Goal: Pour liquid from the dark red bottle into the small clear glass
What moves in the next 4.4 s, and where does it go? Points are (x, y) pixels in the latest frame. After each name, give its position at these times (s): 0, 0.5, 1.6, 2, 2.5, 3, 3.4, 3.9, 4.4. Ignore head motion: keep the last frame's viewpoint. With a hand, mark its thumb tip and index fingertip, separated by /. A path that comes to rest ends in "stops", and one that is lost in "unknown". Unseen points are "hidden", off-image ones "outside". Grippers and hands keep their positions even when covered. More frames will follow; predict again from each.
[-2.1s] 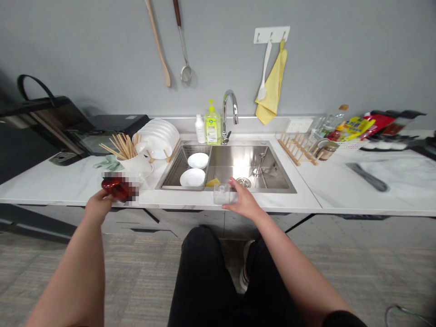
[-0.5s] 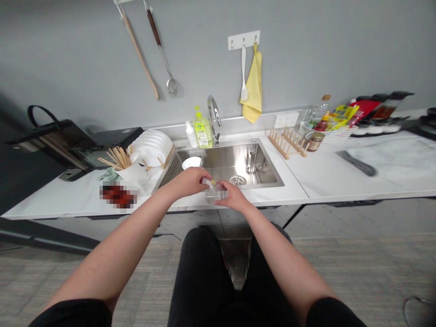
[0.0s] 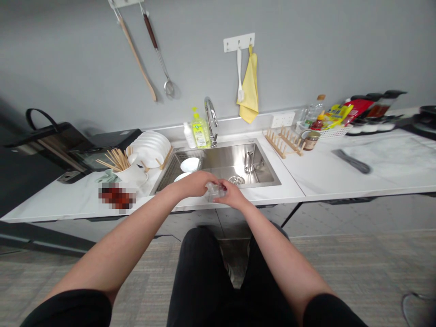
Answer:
small clear glass bottle: (215, 193) (216, 194) (217, 192) (216, 193) (216, 194) (214, 189) (213, 191) (176, 193) (131, 198)
white pump cap: (212, 186) (213, 185) (214, 183) (214, 185) (215, 189) (214, 182) (212, 184) (172, 188) (125, 199)
left hand: (208, 188)/(219, 186) (214, 190)/(217, 183) (211, 189)/(217, 177) (212, 190)/(213, 185) (210, 192)/(216, 189) (198, 179)/(200, 176) (207, 197)/(206, 179) (181, 198)/(169, 189) (139, 204)/(121, 205)

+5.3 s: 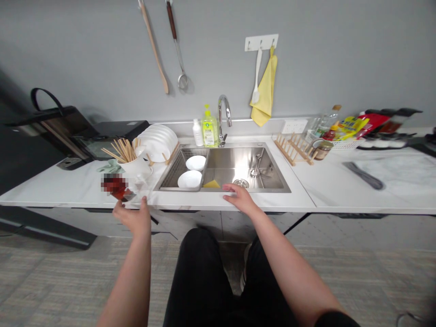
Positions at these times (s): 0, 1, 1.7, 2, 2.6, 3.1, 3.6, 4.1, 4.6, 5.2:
small clear glass bottle: (138, 192) (138, 186) (137, 186) (160, 188) (222, 196) (226, 197) stops
white pump cap: (131, 193) (131, 186) (131, 185) (157, 186) (222, 190) (226, 191) hidden hidden hidden hidden
left hand: (148, 197)/(130, 198) (145, 190)/(128, 192) (145, 191)/(129, 192) (168, 190)/(153, 183) (221, 204)/(216, 185) (222, 193)/(226, 190) (233, 192)/(222, 189) (231, 193)/(223, 188) (232, 190)/(221, 187) (229, 191)/(225, 189)
right hand: (223, 196)/(222, 187) (225, 195)/(224, 192) (225, 195)/(224, 191) (225, 195)/(224, 191) (221, 208)/(221, 184) stops

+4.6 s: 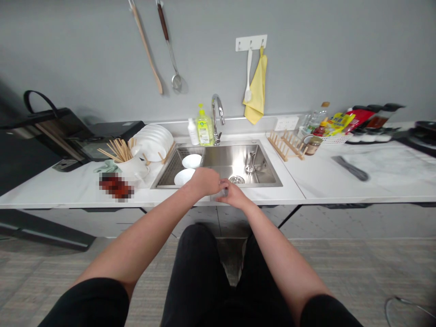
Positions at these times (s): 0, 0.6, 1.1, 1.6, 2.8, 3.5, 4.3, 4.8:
white pump cap: hidden hidden hidden hidden (210, 173) (203, 176) (88, 211) hidden
left hand: (226, 185)/(215, 183) (223, 186)/(219, 185) (223, 186)/(215, 185) (223, 181)/(218, 178) (215, 175)/(210, 177) (204, 174)/(199, 177) (94, 214)/(91, 218) unknown

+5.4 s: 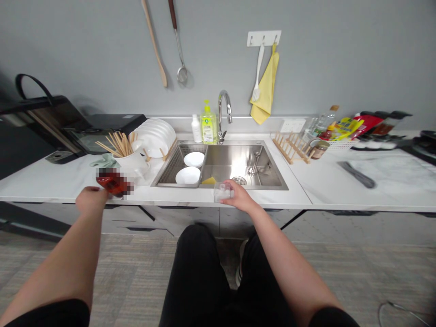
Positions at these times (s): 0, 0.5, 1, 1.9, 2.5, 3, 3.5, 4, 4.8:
dark red bottle: (114, 183) (114, 183) (104, 186) (210, 185) stops
small clear glass bottle: (223, 193) (223, 193) (223, 193) (246, 190) hidden hidden hidden hidden hidden
white pump cap: hidden (91, 190) (97, 190) (106, 189) stops
small black bottle cap: hidden hidden (85, 178) (210, 177) (211, 176) (212, 175) hidden hidden (211, 174)
left hand: (112, 195)/(101, 193) (98, 187)/(87, 184) (120, 185)/(92, 184) (219, 192)/(208, 172) (221, 194)/(212, 177) stops
right hand: (220, 202)/(223, 184) (220, 202)/(222, 184) (220, 202)/(223, 184) (245, 201)/(246, 180) (191, 173)/(206, 174) (208, 178)/(212, 176) (209, 179)/(214, 178) (209, 174)/(213, 176) (215, 176)/(209, 178)

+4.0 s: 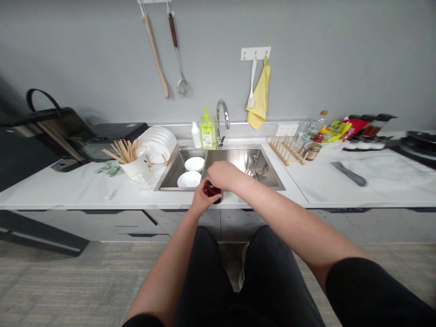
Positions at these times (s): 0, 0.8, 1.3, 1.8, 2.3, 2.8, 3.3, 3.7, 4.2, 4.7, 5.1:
dark red bottle: (213, 191) (213, 189) (214, 188) (213, 187) (213, 187) (214, 187) (213, 168) (218, 162) (224, 167) stops
small clear glass bottle: hidden hidden (245, 192) (245, 192) (245, 192) (244, 191) (247, 175) (239, 169) stops
small black bottle cap: hidden (212, 176) (245, 161) (311, 188) stops
left hand: (221, 195)/(213, 179) (221, 196)/(213, 178) (221, 195)/(213, 178) (221, 195)/(213, 178) (221, 195)/(213, 178) (223, 194)/(215, 180) (221, 174)/(211, 160) (225, 166)/(216, 154) (228, 175)/(223, 161) stops
right hand: (210, 176)/(214, 178) (216, 178)/(210, 180) (244, 164)/(244, 159) (308, 191)/(311, 184) (310, 188)/(313, 179) (243, 203)/(247, 182) (244, 183)/(247, 166) (237, 176)/(240, 165) (238, 178)/(240, 167) (238, 178)/(237, 166) (238, 176)/(239, 162)

